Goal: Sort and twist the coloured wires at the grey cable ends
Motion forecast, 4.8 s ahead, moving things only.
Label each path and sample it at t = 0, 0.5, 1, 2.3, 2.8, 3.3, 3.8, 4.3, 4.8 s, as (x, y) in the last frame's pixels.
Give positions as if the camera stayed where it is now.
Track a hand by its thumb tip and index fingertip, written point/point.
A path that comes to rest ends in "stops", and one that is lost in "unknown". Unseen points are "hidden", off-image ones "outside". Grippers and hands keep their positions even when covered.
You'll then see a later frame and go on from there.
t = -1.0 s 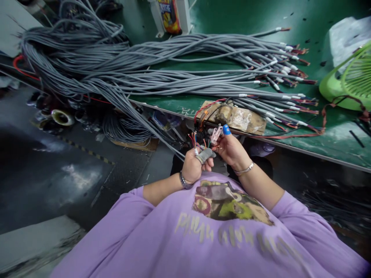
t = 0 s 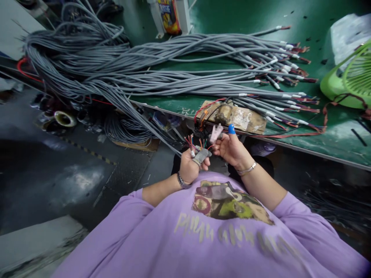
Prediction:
left hand: (206, 150)/(207, 156) (210, 151)/(208, 153) (209, 153)/(208, 154) (207, 153)/(208, 154) (204, 150)/(203, 149) (209, 151)/(207, 150) (206, 154)/(206, 153) (201, 146)/(202, 152) (210, 151)/(212, 149)
right hand: (229, 121)/(214, 138) (220, 123)/(213, 134) (223, 121)/(212, 131) (227, 120)/(214, 131) (222, 127)/(215, 136) (224, 121)/(211, 132) (227, 120)/(213, 133) (228, 126)/(221, 137) (221, 142)/(222, 144)

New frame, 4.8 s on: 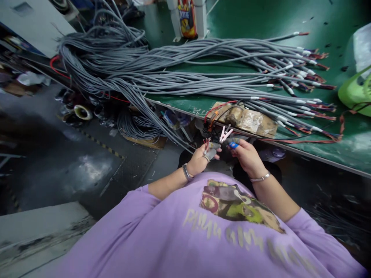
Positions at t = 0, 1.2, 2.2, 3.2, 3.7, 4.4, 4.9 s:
left hand: (218, 151)/(220, 149) (214, 149)/(211, 155) (215, 151)/(212, 157) (222, 149)/(218, 153) (221, 149)/(218, 152) (218, 154)/(213, 158) (220, 148)/(216, 154)
right hand: (229, 143)/(230, 145) (216, 151)/(219, 152) (236, 133)/(234, 140) (232, 119)/(222, 131) stops

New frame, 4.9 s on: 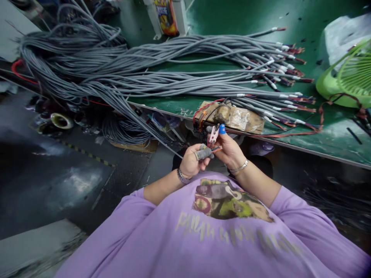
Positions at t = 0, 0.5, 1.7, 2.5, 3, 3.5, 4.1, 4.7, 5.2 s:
right hand: (220, 120)/(213, 132) (224, 121)/(213, 133) (219, 122)/(212, 132) (222, 122)/(212, 133) (207, 148)/(210, 149) (224, 123)/(213, 136) (220, 120)/(212, 132) (228, 121)/(213, 135) (220, 126)/(212, 135)

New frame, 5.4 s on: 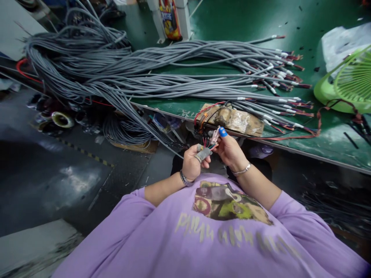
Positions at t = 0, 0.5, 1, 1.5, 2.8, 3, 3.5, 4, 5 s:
left hand: (209, 149)/(207, 155) (212, 150)/(208, 156) (206, 154)/(204, 161) (214, 159)/(209, 162) (207, 152)/(207, 157) (204, 150)/(205, 154) (203, 151)/(203, 156) (203, 152)/(204, 157) (214, 149)/(211, 155)
right hand: (220, 127)/(213, 137) (219, 125)/(213, 134) (225, 128)/(212, 140) (207, 153)/(208, 152) (208, 149)/(213, 152) (207, 150)/(211, 152) (210, 151)/(209, 151) (222, 139)/(227, 142) (225, 123)/(213, 136)

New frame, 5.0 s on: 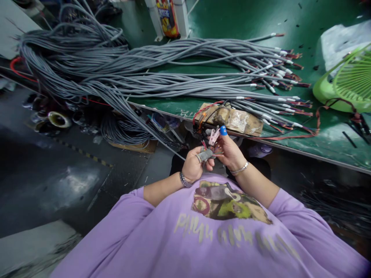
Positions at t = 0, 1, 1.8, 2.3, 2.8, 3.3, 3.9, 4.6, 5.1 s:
left hand: (213, 150)/(210, 155) (210, 149)/(208, 154) (207, 149)/(206, 153) (208, 149)/(206, 154) (205, 151)/(205, 156) (207, 146)/(206, 152) (206, 155)/(205, 160) (210, 153)/(210, 159) (214, 160)/(211, 166)

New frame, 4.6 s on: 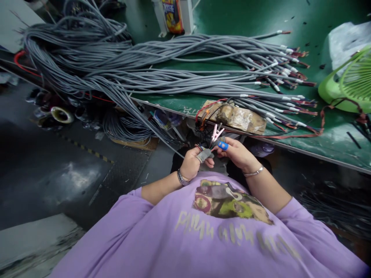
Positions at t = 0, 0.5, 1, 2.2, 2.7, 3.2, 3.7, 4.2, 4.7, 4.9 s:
left hand: (212, 150)/(212, 156) (217, 157)/(213, 163) (211, 151)/(210, 159) (214, 149)/(212, 157) (216, 148)/(213, 155) (214, 151)/(213, 158) (216, 145)/(214, 153) (217, 145)/(215, 154) (213, 151)/(213, 158) (211, 149)/(211, 156)
right hand: (216, 145)/(215, 146) (210, 146)/(213, 147) (208, 148)/(210, 149) (224, 124)/(216, 135) (225, 119)/(215, 131) (230, 120)/(215, 134) (221, 125)/(218, 136) (226, 118)/(215, 131) (231, 119)/(215, 133) (222, 123)/(214, 133)

